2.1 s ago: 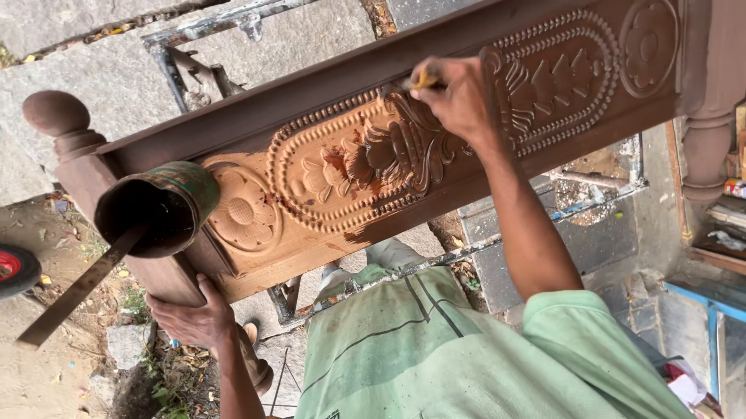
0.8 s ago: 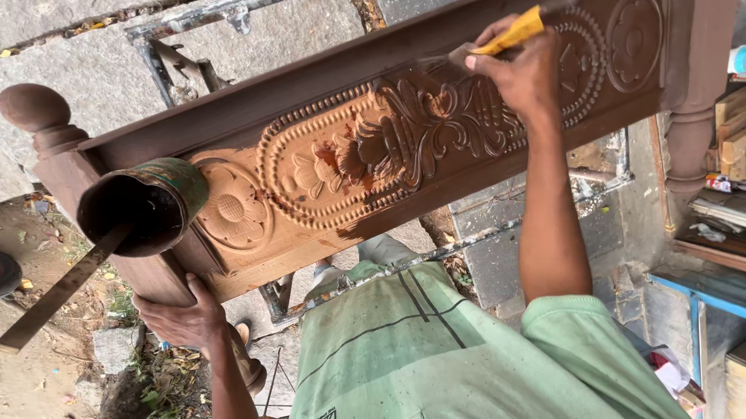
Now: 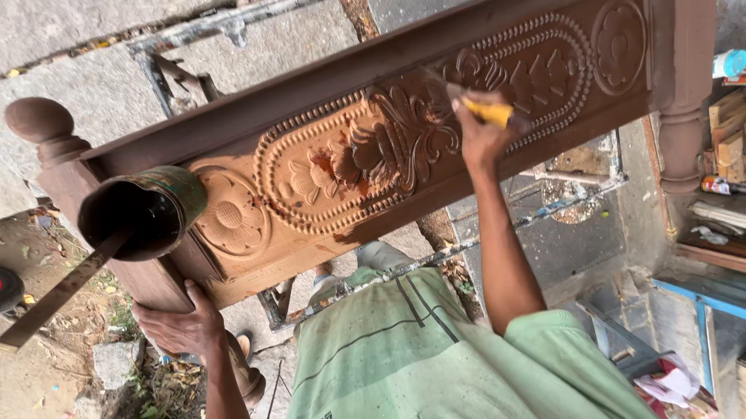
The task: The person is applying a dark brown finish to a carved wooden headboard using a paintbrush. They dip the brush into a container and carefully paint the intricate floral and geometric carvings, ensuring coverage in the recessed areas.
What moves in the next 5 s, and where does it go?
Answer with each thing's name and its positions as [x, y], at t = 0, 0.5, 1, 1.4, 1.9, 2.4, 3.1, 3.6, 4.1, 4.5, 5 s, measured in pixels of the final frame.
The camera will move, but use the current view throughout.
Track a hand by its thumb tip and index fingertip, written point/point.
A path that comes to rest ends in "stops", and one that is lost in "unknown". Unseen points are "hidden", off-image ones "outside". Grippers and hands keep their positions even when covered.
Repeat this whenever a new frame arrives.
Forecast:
yellow-handled paintbrush: [476, 106] [439, 140] [503, 107] [469, 78] [445, 131] [479, 111] [475, 117] [431, 141] [476, 88] [487, 121] [496, 93]
right hand: [455, 106]/[466, 102] [441, 139]/[445, 136] [479, 109]/[498, 101] [460, 99]/[467, 81] [446, 120]/[444, 117] [463, 108]/[470, 102] [472, 111]/[483, 112] [435, 133]/[428, 132] [467, 83]/[463, 78] [475, 122]/[473, 118] [488, 96]/[489, 89]

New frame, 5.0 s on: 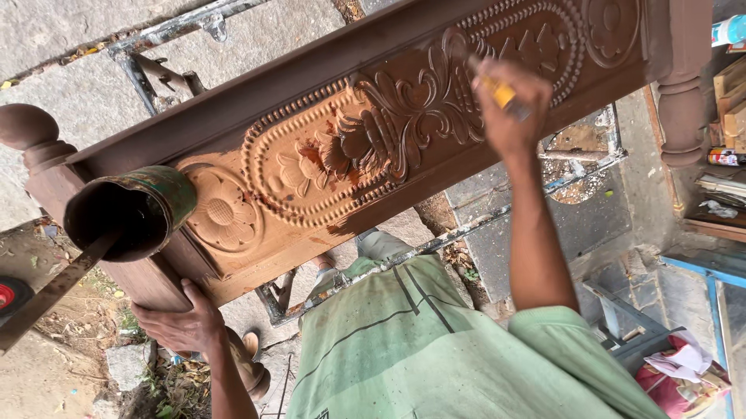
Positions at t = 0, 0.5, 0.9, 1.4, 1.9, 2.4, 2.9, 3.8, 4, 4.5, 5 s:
yellow-handled paintbrush: [487, 77] [516, 48] [451, 123] [461, 143] [424, 166] [358, 187] [92, 217] [126, 213] [154, 228] [137, 222] [179, 209]
flat stirring stick: [56, 291] [56, 291] [56, 291] [56, 291] [56, 291] [56, 291] [56, 291] [101, 241] [120, 244] hidden hidden
left hand: [184, 278]/[132, 306] [183, 282]/[129, 306] [183, 286]/[128, 311] [184, 283]/[129, 311] [183, 278]/[129, 307] [196, 274]/[138, 303] [206, 281]/[149, 305] [190, 299]/[132, 329] [203, 278]/[146, 303] [212, 278]/[154, 306] [212, 277]/[151, 304]
right hand: [479, 81]/[479, 72] [491, 56]/[501, 47] [452, 117]/[451, 112] [445, 153]/[445, 143] [414, 164]/[409, 155] [350, 192]/[355, 186] [107, 260]/[6, 251] [116, 242]/[98, 237] [148, 241]/[120, 237] [111, 255]/[132, 239] [146, 222]/[166, 211]

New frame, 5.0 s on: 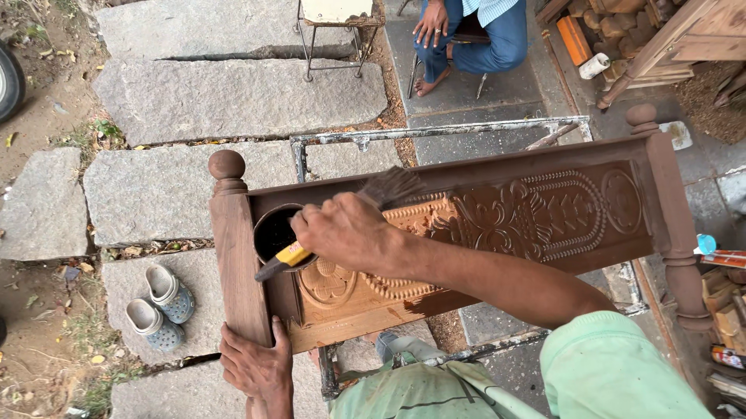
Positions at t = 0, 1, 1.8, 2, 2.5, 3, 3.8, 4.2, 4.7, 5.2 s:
yellow-handled paintbrush: [332, 226] [317, 234] [336, 233] [312, 265] [319, 272] [330, 247] [318, 269] [318, 243] [324, 260] [322, 251]
right hand: [308, 228]/[325, 224] [297, 245]/[309, 234] [307, 236]/[329, 235] [298, 266]/[311, 259] [310, 275]/[323, 270] [316, 255]/[327, 247] [311, 285]/[319, 273] [294, 243]/[315, 245] [304, 269]/[312, 255] [310, 256]/[314, 239]

